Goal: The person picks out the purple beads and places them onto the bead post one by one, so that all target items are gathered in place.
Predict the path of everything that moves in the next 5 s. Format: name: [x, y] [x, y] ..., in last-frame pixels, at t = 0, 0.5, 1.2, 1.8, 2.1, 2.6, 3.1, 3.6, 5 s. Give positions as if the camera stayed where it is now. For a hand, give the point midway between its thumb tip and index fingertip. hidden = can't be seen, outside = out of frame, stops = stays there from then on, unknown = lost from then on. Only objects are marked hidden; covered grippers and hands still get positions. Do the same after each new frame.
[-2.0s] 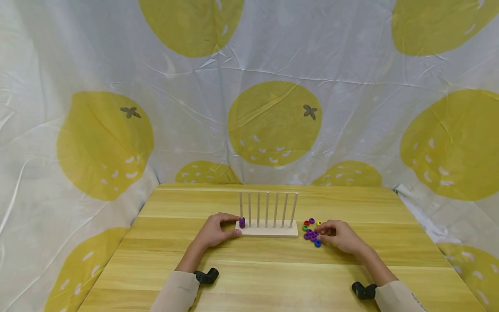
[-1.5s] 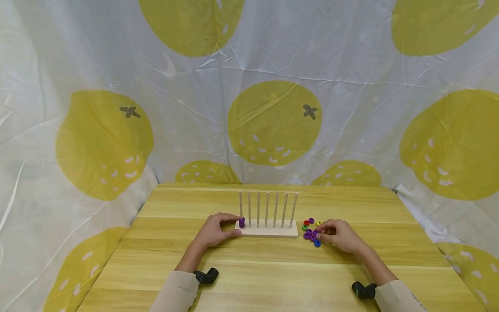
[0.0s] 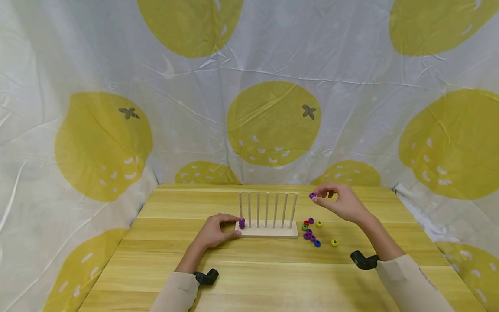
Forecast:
purple bead: [312, 196] [299, 189] [278, 185] [258, 186] [249, 187] [241, 191] [239, 192] [242, 218] [242, 218]
right hand: [308, 199] [294, 192] [273, 188] [253, 189] [244, 191] [237, 194] [235, 195] [236, 194] [288, 189]

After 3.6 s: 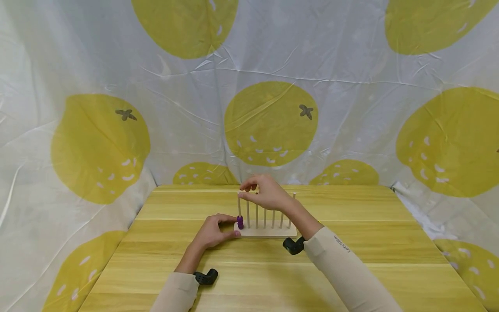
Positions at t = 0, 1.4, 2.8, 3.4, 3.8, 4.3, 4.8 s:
right hand: [234, 194] [285, 189] [307, 214] [306, 220] stops

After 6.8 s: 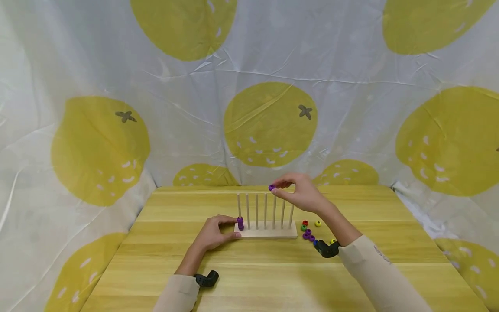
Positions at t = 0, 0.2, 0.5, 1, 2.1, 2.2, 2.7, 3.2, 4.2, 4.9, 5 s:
purple bead: [271, 187] [264, 188] [252, 190] [241, 192] [240, 217] stops
right hand: [267, 190] [259, 191] [246, 193] [234, 195] [234, 194] [235, 194] [246, 194] [268, 194] [306, 210] [310, 230] [310, 232]

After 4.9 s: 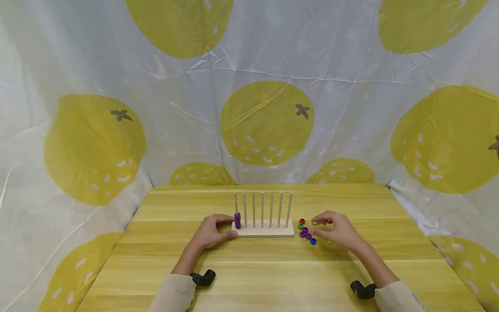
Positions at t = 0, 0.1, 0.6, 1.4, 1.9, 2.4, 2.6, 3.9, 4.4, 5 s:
purple bead: [309, 237] [309, 237] [309, 237] [309, 235] [311, 229] [312, 217] [311, 210] [288, 184] [272, 182] [253, 185]
right hand: [307, 228] [307, 230] [305, 236] [303, 238] [304, 233] [306, 221] [304, 213] [283, 187] [266, 185] [247, 188]

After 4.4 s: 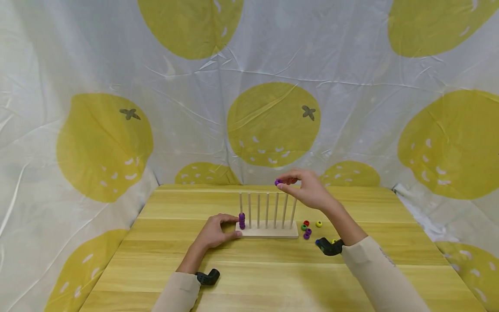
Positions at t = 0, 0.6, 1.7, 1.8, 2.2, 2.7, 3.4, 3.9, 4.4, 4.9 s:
purple bead: [278, 183] [258, 186] [241, 191] [240, 191] [242, 212] stops
right hand: [272, 186] [253, 188] [234, 194] [233, 195] [234, 194] [237, 194] [261, 194] [288, 193] [309, 203] [310, 220]

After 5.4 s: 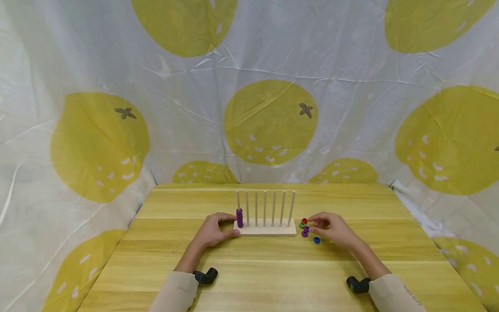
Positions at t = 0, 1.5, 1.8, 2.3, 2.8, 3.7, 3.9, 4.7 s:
purple bead: [306, 229] [307, 228] [308, 226] [310, 217] [309, 207] [294, 191] [289, 188] [266, 184]
right hand: [305, 227] [302, 231] [304, 229] [305, 220] [305, 211] [290, 194] [285, 191] [261, 187]

